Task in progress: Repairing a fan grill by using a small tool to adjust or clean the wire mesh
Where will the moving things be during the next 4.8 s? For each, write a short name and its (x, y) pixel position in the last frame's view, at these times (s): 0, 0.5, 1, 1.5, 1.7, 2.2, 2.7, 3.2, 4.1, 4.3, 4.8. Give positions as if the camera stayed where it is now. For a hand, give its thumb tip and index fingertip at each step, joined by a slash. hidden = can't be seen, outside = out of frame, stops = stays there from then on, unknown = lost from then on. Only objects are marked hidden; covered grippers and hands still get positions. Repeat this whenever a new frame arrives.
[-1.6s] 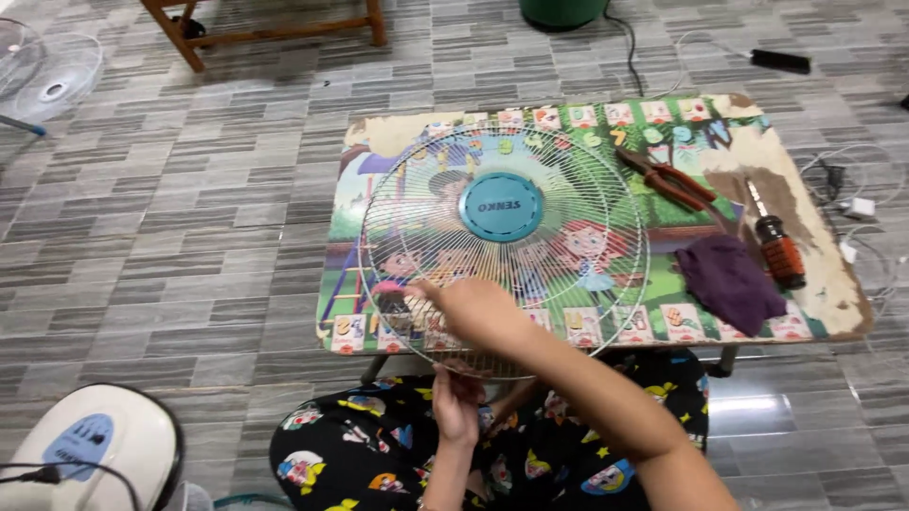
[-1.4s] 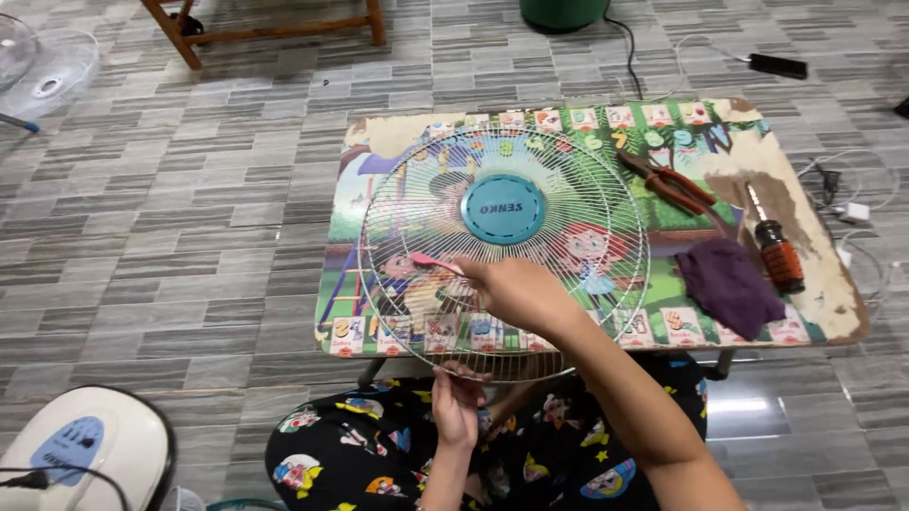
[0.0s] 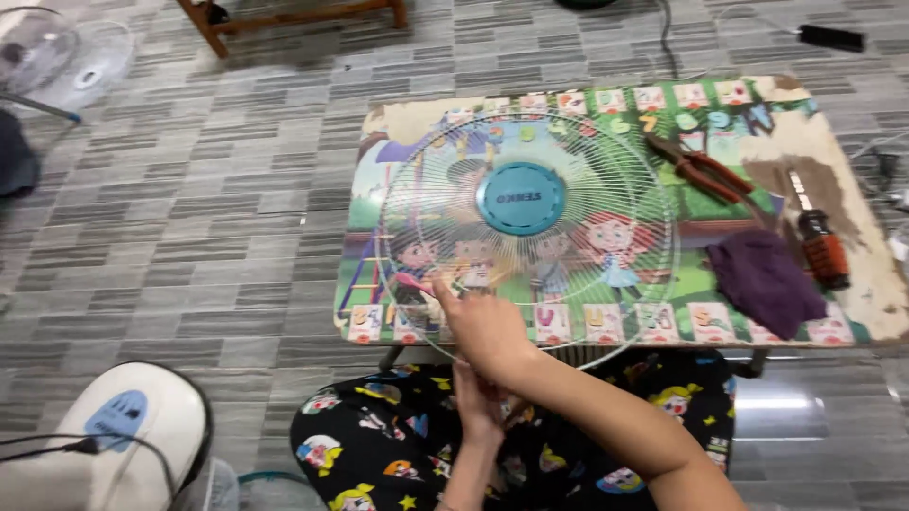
round wire fan grill with teal hub: (521, 212) (508, 218) (517, 217) (518, 218) (518, 215) (513, 214) (487, 199) (512, 193) (505, 189) (509, 190) (495, 191)
pink toothbrush: (422, 285) (439, 305) (422, 314) (438, 301) (510, 253) (616, 333) (628, 279) (512, 303) (523, 327) (529, 299) (531, 293)
left hand: (460, 365)/(480, 350) (486, 389)/(505, 387) (488, 385)/(498, 386) (496, 381)/(518, 385) (497, 378)/(512, 380) (435, 365)/(439, 369) (531, 356)/(527, 362) (477, 357)/(484, 360) (520, 355)/(523, 357) (497, 351)/(501, 354) (512, 345)/(516, 348)
right hand: (469, 317)/(442, 271) (481, 371)/(464, 301) (481, 348)/(442, 309) (487, 321)/(455, 297) (540, 289)/(528, 254) (601, 364)/(624, 332) (618, 303)/(618, 296) (535, 351)/(521, 309) (547, 381)/(534, 336) (548, 357)/(542, 311) (555, 351)/(543, 307)

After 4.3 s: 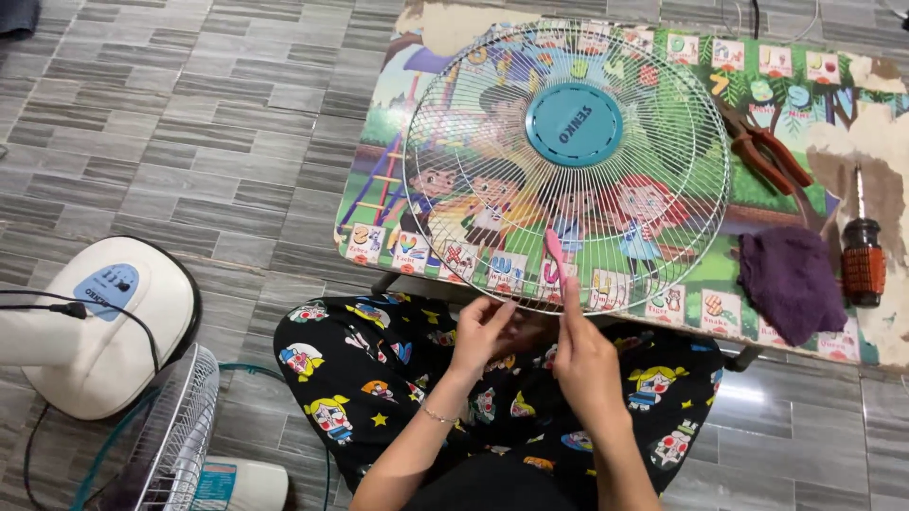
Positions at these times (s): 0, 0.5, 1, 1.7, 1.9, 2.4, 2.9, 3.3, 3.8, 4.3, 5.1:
pink toothbrush: (560, 263) (564, 257) (563, 258) (529, 268) (519, 287) (529, 286) (519, 277) (503, 273) (492, 273) (481, 258) (470, 249)
left hand: (510, 306)/(514, 310) (527, 303)/(531, 307) (520, 301)/(529, 315) (299, 325)/(298, 346) (274, 322)/(291, 350) (276, 336)/(287, 357) (280, 335)/(288, 340) (287, 349)/(287, 362) (293, 348)/(292, 365) (290, 350)/(299, 345) (298, 343)/(305, 344)
right hand: (564, 326)/(571, 278) (574, 323)/(574, 275) (576, 325)/(577, 277) (543, 331)/(541, 280) (540, 350)/(534, 304) (539, 345)/(539, 297) (524, 333)/(528, 288) (509, 330)/(505, 282) (501, 333)/(502, 285) (501, 319)/(492, 271) (502, 310)/(483, 254)

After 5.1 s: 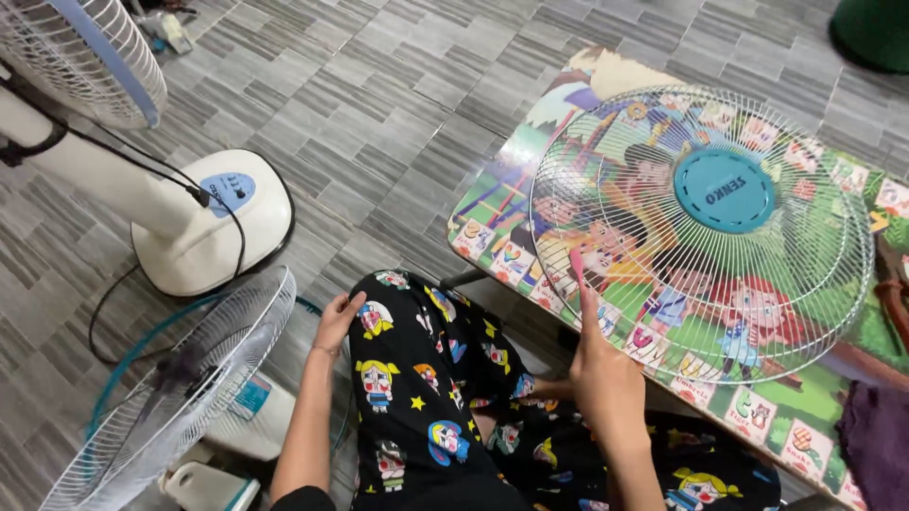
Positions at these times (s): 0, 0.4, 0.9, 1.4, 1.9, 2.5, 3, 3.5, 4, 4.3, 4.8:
round wire fan grill with teal hub: (719, 202) (719, 202) (719, 202) (719, 202) (719, 202) (719, 202) (719, 202) (710, 230) (690, 233) (692, 225) (705, 182)
pink toothbrush: (581, 278) (584, 280) (622, 262) (582, 285) (596, 282) (584, 300) (623, 298) (685, 318) (684, 322) (704, 308) (692, 338)
left hand: (361, 297)/(364, 300) (364, 298)/(366, 292) (368, 293)/(361, 294) (360, 299)/(348, 296) (478, 256)/(472, 259) (488, 281)/(486, 277) (544, 247)/(540, 227) (570, 256)/(561, 224) (533, 341)/(500, 269) (613, 390)/(644, 301) (691, 352)/(679, 267)
right hand: (587, 346)/(593, 287) (591, 344)/(598, 286) (617, 327)/(623, 269) (590, 351)/(584, 292) (604, 348)/(605, 292) (605, 374)/(607, 308) (621, 369)/(647, 309) (673, 383)/(700, 334) (685, 391)/(708, 341) (701, 378)/(721, 328) (692, 393)/(700, 354)

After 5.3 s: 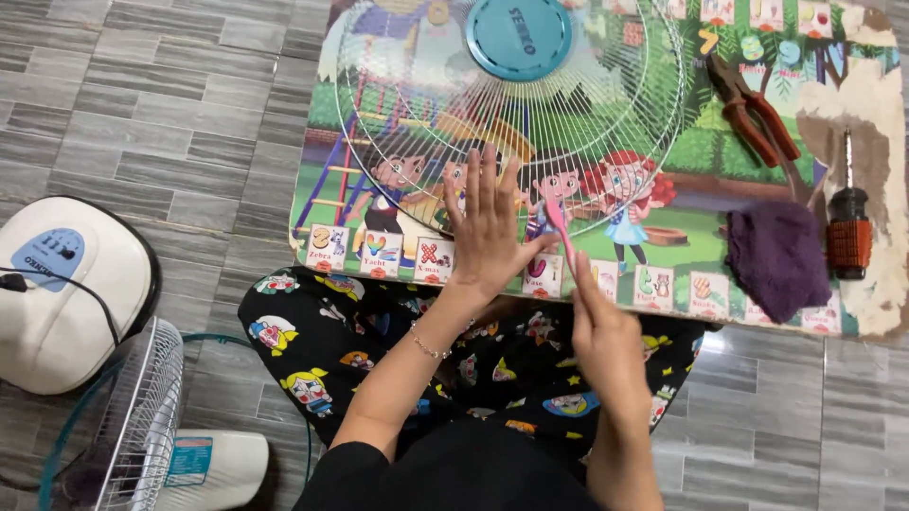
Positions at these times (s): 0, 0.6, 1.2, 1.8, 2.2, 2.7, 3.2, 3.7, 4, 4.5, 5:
pink toothbrush: (565, 236) (606, 214) (577, 194) (573, 192) (591, 211) (567, 224) (567, 234) (550, 241) (548, 198) stops
left hand: (563, 236)/(513, 158) (560, 233)/(515, 159) (557, 233)/(514, 159) (553, 235)/(515, 160) (566, 233)/(512, 156) (566, 228)/(518, 154) (563, 232)/(523, 156) (569, 234)/(519, 159) (557, 233)/(522, 159) (555, 224)/(504, 156) (550, 221)/(508, 158)
right hand: (576, 294)/(578, 248) (611, 281)/(617, 236) (585, 254)/(585, 207) (584, 254)/(582, 210) (602, 284)/(609, 235) (578, 288)/(579, 241) (574, 303)/(578, 257) (562, 307)/(564, 259) (555, 265)/(559, 215) (557, 262)/(549, 207) (546, 263)/(551, 204)

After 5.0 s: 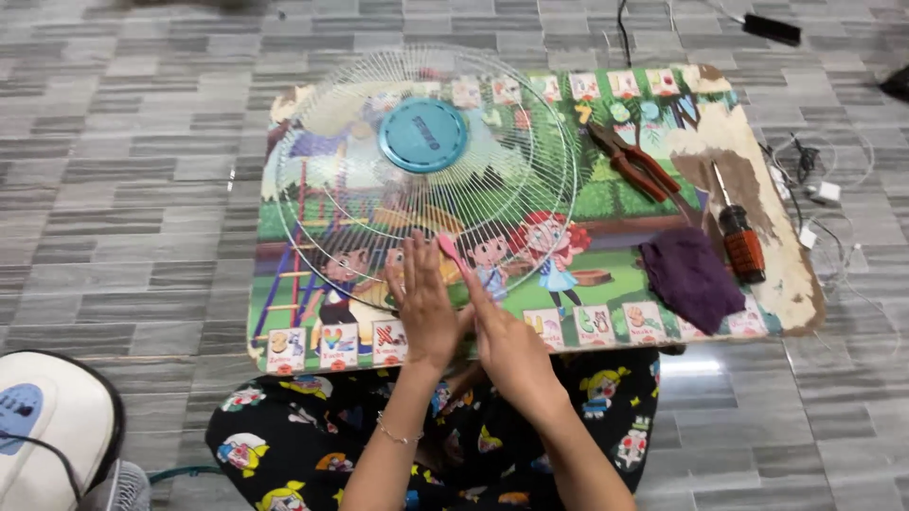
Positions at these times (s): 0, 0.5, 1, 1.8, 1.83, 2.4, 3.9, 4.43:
pink toothbrush: (460, 265) (460, 263) (466, 272) (447, 291) (450, 298) (441, 308) (420, 295) (456, 293)
left hand: (482, 283)/(429, 238) (491, 285)/(428, 237) (492, 287)/(426, 240) (475, 290)/(403, 242) (479, 290)/(403, 242) (487, 292)/(396, 248) (361, 306)/(355, 205) (344, 204)/(323, 206)
right hand: (478, 321)/(469, 269) (483, 321)/(473, 270) (496, 331)/(481, 281) (477, 343)/(460, 303) (478, 347)/(460, 307) (480, 364)/(457, 315) (456, 341)/(435, 301) (488, 339)/(471, 298)

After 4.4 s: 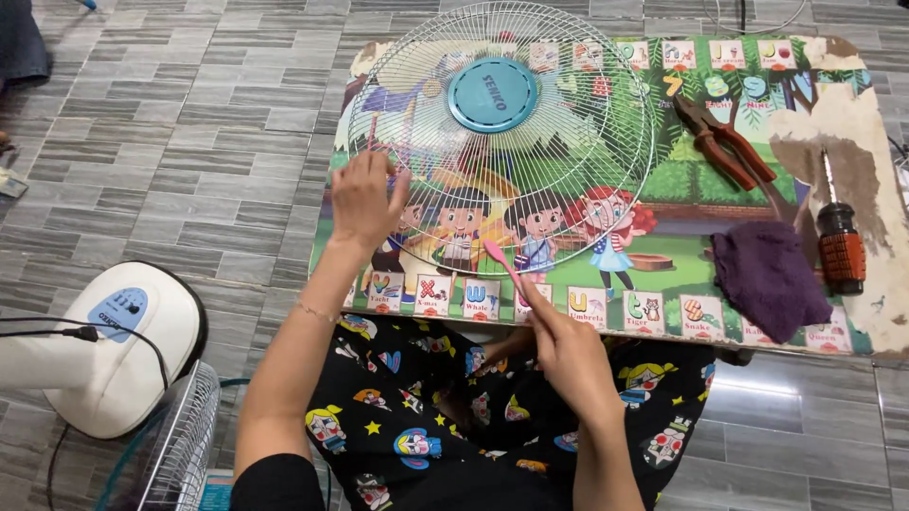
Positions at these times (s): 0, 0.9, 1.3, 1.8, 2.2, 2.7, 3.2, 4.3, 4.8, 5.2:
round wire fan grill with teal hub: (494, 106) (491, 126) (494, 182) (507, 149) (507, 140) stops
pink toothbrush: (508, 270) (560, 216) (537, 319) (576, 294) (589, 249) (576, 244) (572, 240) (559, 244) (572, 224) (585, 275)
left hand: (409, 170)/(389, 170) (348, 132)/(351, 138) (388, 283)/(376, 249) (548, 299)/(537, 235) (559, 288)/(533, 220) (537, 270)/(512, 216) (502, 267)/(499, 215) (497, 260)/(502, 223) stops
right hand: (534, 320)/(523, 277) (572, 268)/(581, 232) (557, 375)/(550, 329) (585, 350)/(587, 308) (590, 307)/(597, 265) (580, 301)/(583, 261) (575, 300)/(578, 256) (568, 304)/(567, 258) (582, 281)/(581, 242) (600, 328)/(595, 289)

